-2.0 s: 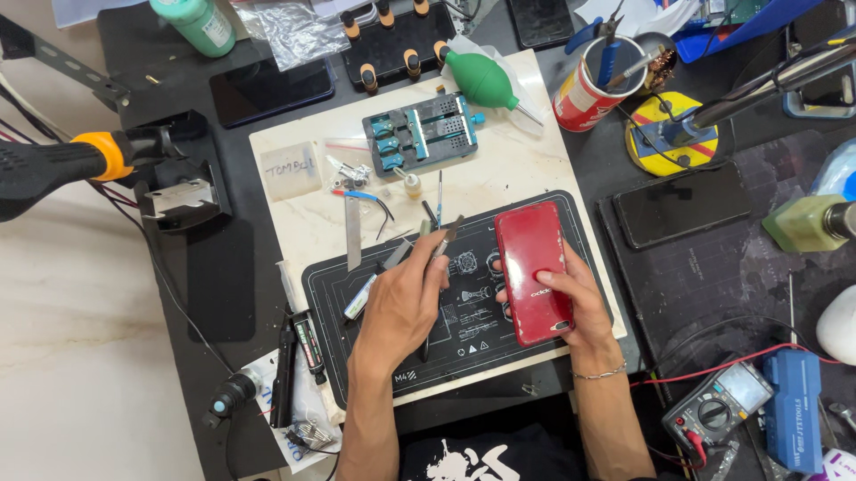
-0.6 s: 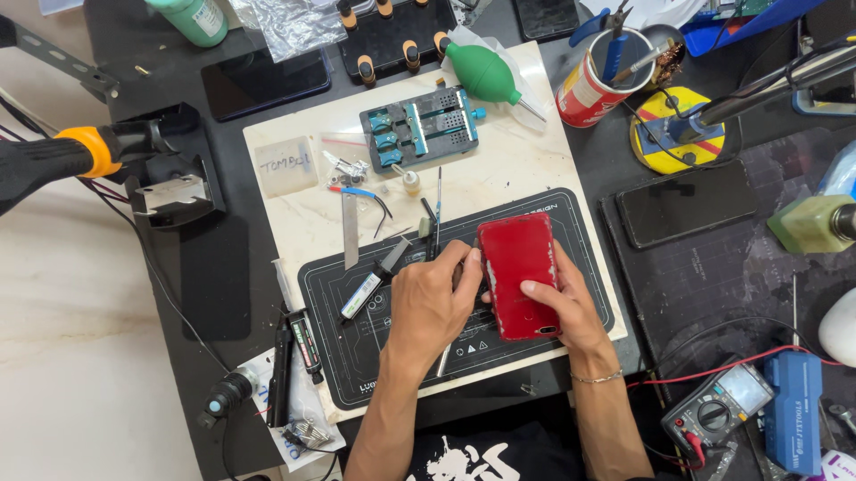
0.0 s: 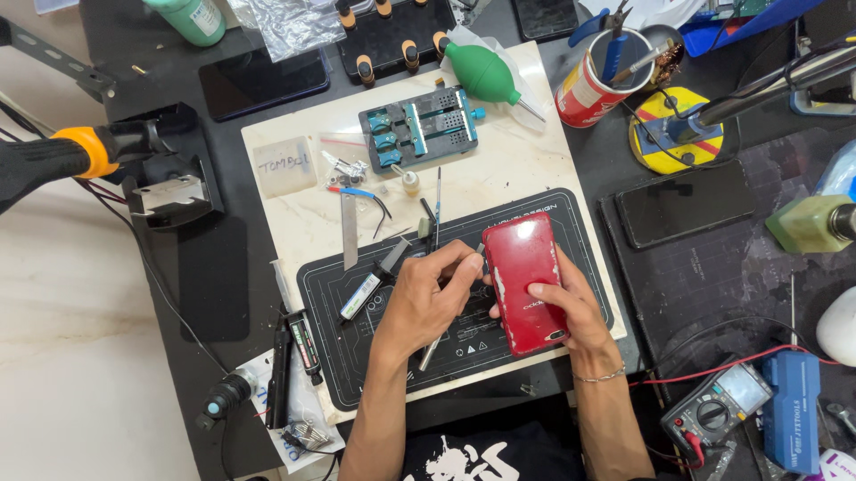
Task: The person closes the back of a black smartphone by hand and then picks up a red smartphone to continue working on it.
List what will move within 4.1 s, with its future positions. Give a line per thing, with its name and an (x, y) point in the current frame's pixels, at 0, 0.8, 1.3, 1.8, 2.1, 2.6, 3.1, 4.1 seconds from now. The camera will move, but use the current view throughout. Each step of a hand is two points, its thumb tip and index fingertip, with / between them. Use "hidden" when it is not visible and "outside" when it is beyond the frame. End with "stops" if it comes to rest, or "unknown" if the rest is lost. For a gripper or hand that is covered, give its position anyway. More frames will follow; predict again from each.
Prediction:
red smartphone: (527, 283) (525, 289) (528, 293) (527, 291) (525, 295) (518, 299) (516, 296) (510, 297)
silver-handled blade tool: (451, 309) (450, 317) (446, 319) (459, 321) (444, 318) (415, 302) hidden hidden
left hand: (476, 258)/(479, 276) (475, 261)/(480, 283) (476, 267)/(483, 286) (478, 267)/(481, 286) (476, 269)/(472, 291) (459, 278)/(455, 288) (462, 268)/(459, 289) (452, 268)/(451, 279)
right hand: (533, 289)/(518, 240) (531, 293)/(519, 243) (535, 294)/(514, 251) (532, 296)/(516, 249) (530, 303)/(508, 257) (521, 310)/(501, 262) (515, 305)/(502, 256) (509, 291)/(488, 260)

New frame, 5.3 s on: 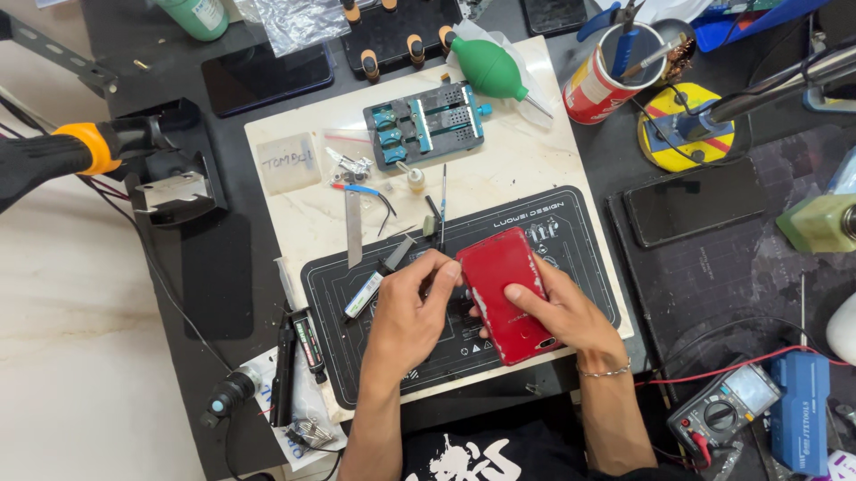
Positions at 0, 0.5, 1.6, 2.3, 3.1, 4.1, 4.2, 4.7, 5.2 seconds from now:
red smartphone: (510, 295) (511, 291) (524, 283) (519, 292) (515, 316) (526, 309) (529, 304) (519, 310) (512, 278)
silver-handled blade tool: hidden hidden hidden hidden (385, 301) (402, 265) (403, 259) (387, 281) (379, 251)
left hand: (454, 264)/(455, 278) (443, 245)/(449, 251) (462, 260)/(459, 259) (456, 269)/(454, 264) (448, 296)/(442, 293) (453, 283)/(459, 269) (444, 282)/(466, 265) (442, 303)/(470, 255) (432, 271)/(457, 225)
right hand: (508, 289)/(490, 261) (506, 280)/(485, 264) (526, 267)/(508, 245) (513, 283)/(494, 260) (500, 311)/(482, 278) (509, 300)/(493, 270) (514, 299)/(492, 276) (497, 307)/(479, 285) (495, 278)/(472, 254)

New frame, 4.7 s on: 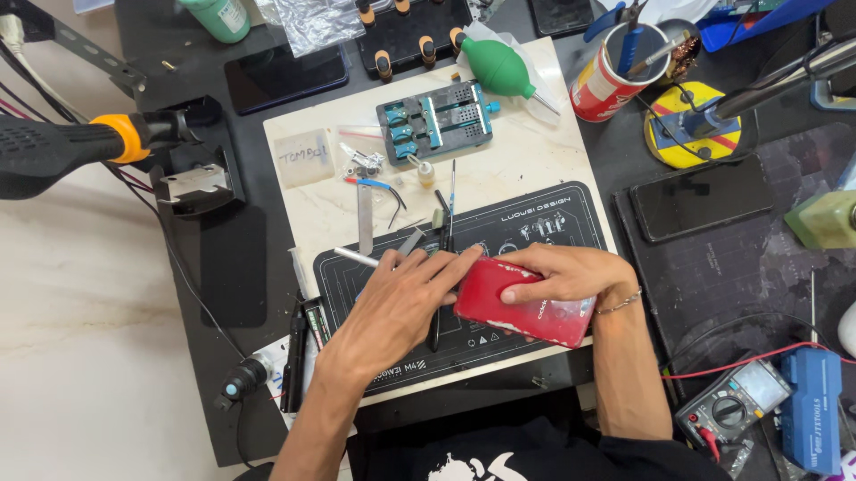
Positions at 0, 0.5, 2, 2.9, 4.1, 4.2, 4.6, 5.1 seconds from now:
red smartphone: (526, 302) (518, 271) (523, 269) (528, 275) (531, 243) (529, 239) (523, 233) (519, 235)
silver-handled blade tool: (395, 271) (386, 242) (396, 231) (398, 235) hidden hidden hidden (428, 245)
left hand: (449, 293)/(475, 245) (439, 262)/(462, 216) (436, 247)/(477, 215) (450, 257)/(480, 230) (428, 249)/(450, 228) (433, 245)/(450, 227) (445, 226)/(449, 210) (446, 231)/(447, 217)
right hand: (503, 299)/(486, 279) (501, 270)/(478, 248) (507, 266)/(490, 240) (517, 269)/(505, 239) (519, 231)/(503, 213) (520, 228)/(504, 207) (516, 219)/(500, 197) (511, 222)/(496, 198)

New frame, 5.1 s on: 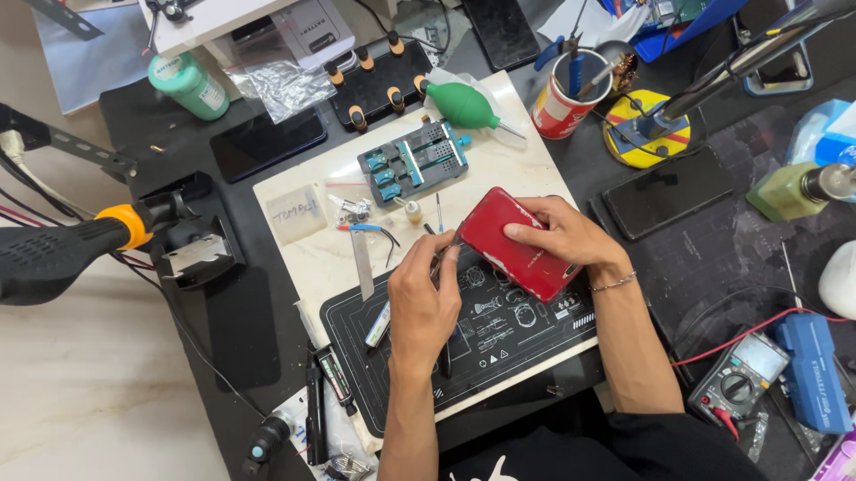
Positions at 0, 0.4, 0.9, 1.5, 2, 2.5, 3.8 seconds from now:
red smartphone: (519, 244) (521, 251) (520, 253) (514, 254) (524, 269) stops
silver-handled blade tool: (436, 265) (405, 265) (427, 283) (435, 260) (422, 273) (421, 277) (453, 257)
left hand: (451, 249)/(450, 236) (441, 255)/(450, 242) (464, 252)/(455, 250) (450, 245)/(445, 239) (458, 252)/(455, 242) (459, 248)/(456, 238) (470, 247)/(465, 239)
right hand: (510, 233)/(492, 215) (508, 239)/(493, 223) (507, 239)/(489, 229) (503, 237)/(486, 221) (513, 251)/(497, 239) (516, 251)/(501, 243) (525, 255)/(511, 244)

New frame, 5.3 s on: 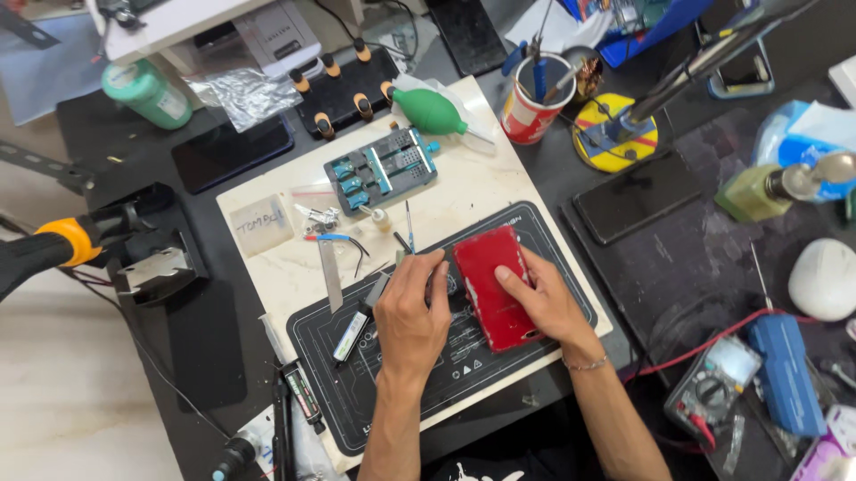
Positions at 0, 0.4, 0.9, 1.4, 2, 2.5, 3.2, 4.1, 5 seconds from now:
red smartphone: (500, 287) (511, 287) stops
left hand: (442, 266)/(439, 254) (452, 266)/(451, 249) (452, 273)/(458, 257) (458, 274)/(448, 275) (456, 275)/(448, 277) (459, 275)/(452, 274) (461, 271)/(454, 270) stops

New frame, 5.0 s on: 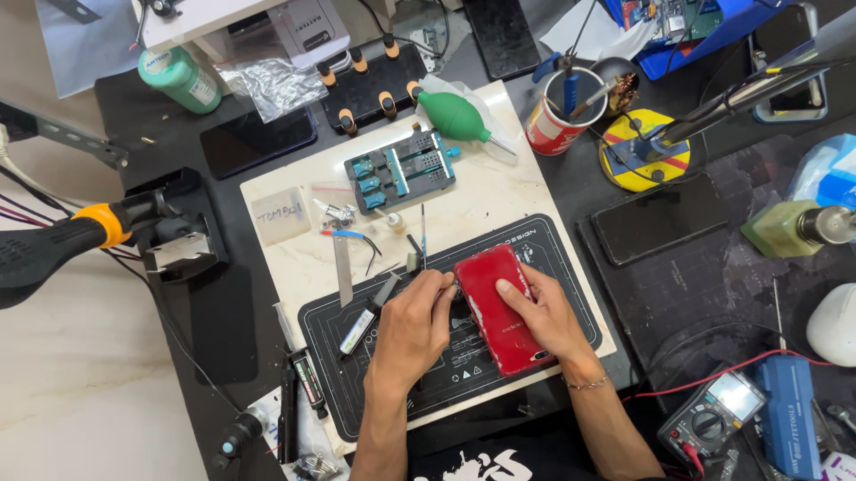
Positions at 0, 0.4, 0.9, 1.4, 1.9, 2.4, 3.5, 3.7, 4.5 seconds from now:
left hand: (452, 288)/(446, 285) (445, 294)/(446, 289) (442, 290)/(442, 287) (448, 295)/(444, 293) (450, 297)/(443, 296) (449, 295)/(441, 294) (485, 285)/(454, 260) (484, 286)/(454, 264) (482, 283)/(462, 267)
right hand: (500, 284)/(488, 273) (502, 287)/(488, 281) (498, 288)/(486, 276) (502, 289)/(489, 283) (502, 287)/(489, 283) (499, 288)/(488, 279) (498, 285)/(491, 267) (496, 287)/(489, 267) (493, 287)/(507, 236)

